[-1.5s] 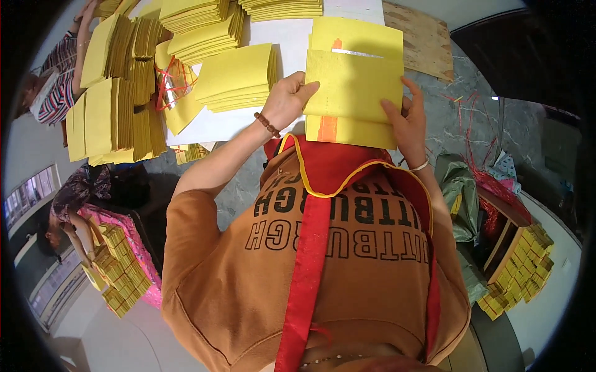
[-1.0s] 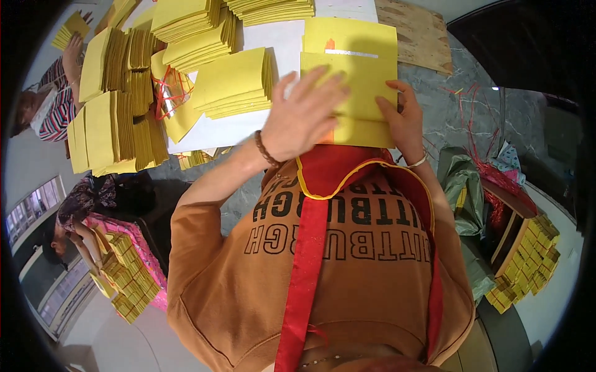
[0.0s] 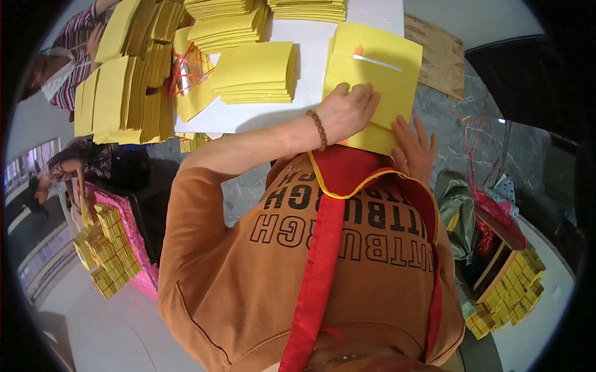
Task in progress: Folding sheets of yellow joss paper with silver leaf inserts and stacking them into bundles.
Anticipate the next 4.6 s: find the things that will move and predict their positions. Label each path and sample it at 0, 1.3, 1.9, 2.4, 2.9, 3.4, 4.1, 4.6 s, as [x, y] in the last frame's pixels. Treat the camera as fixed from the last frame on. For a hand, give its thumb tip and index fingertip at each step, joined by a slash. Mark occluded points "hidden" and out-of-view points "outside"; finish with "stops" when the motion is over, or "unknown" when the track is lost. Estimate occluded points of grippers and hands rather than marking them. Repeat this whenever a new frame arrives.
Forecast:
yellow joss paper sheet with silver leaf: [367, 93] [257, 65] [250, 62] stops
yellow joss paper sheet with silver leaf: [376, 54] [376, 54] [371, 89] [371, 89] [372, 88] [368, 118] [370, 99] [371, 100]
left hand: [359, 111]/[376, 92] [256, 81]/[258, 64] [329, 134]/[333, 125] [325, 121]/[327, 120] [328, 121]/[331, 118] [323, 132]/[337, 125] [338, 93]/[327, 101] [351, 135]/[369, 101]
right hand: [390, 150]/[395, 125] [377, 155]/[382, 127] [379, 150]/[383, 124] [401, 145]/[395, 118] [391, 138]/[391, 118] [391, 159]/[393, 142] [395, 124]/[404, 102] [393, 124]/[401, 103]

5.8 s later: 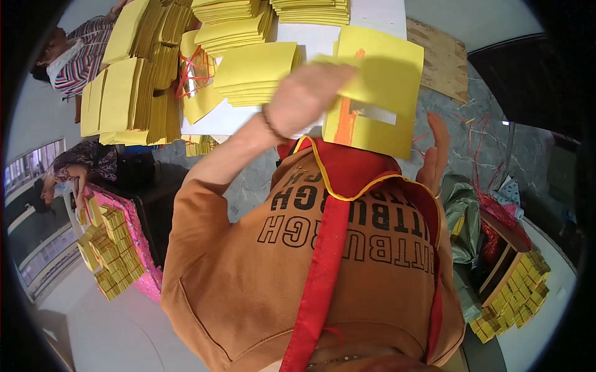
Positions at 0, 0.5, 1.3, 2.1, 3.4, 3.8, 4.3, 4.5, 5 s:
yellow joss paper sheet with silver leaf: [352, 82] [259, 63] stops
yellow joss paper sheet with silver leaf: [372, 109] [372, 109] [372, 109] [374, 93] [373, 109] [378, 97] stops
left hand: [330, 90]/[350, 71] [248, 85]/[258, 64] [293, 85]/[297, 68] [335, 122]/[337, 121] [325, 115]/[346, 110] [335, 104]/[333, 100] [336, 94]/[329, 73] [341, 96]/[341, 66] [358, 140]/[373, 110]
right hand: [430, 145]/[426, 119] [416, 137]/[407, 119] [377, 157]/[382, 125] [397, 150]/[394, 121] [402, 146]/[402, 131] [397, 127]/[396, 119] [398, 114]/[404, 99] [400, 115]/[405, 100] [374, 141]/[383, 117]

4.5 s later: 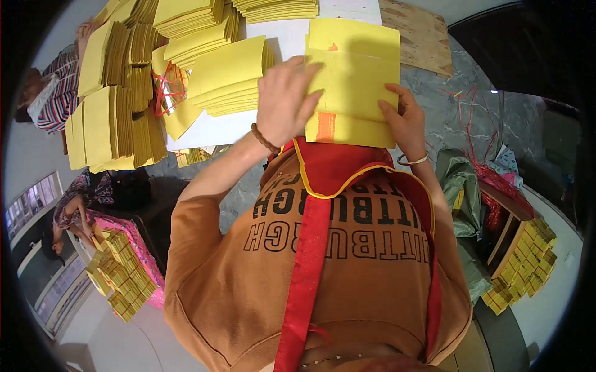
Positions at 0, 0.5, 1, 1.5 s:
yellow joss paper sheet with silver leaf: [352, 86] [351, 88] [350, 86] [232, 57]
left hand: [318, 93]/[313, 62] [342, 134]/[354, 101] [335, 109]/[349, 87] [208, 77]/[222, 54]
right hand: [382, 103]/[386, 87] [359, 133]/[365, 107] [379, 133]/[383, 111] [416, 107]/[403, 91]

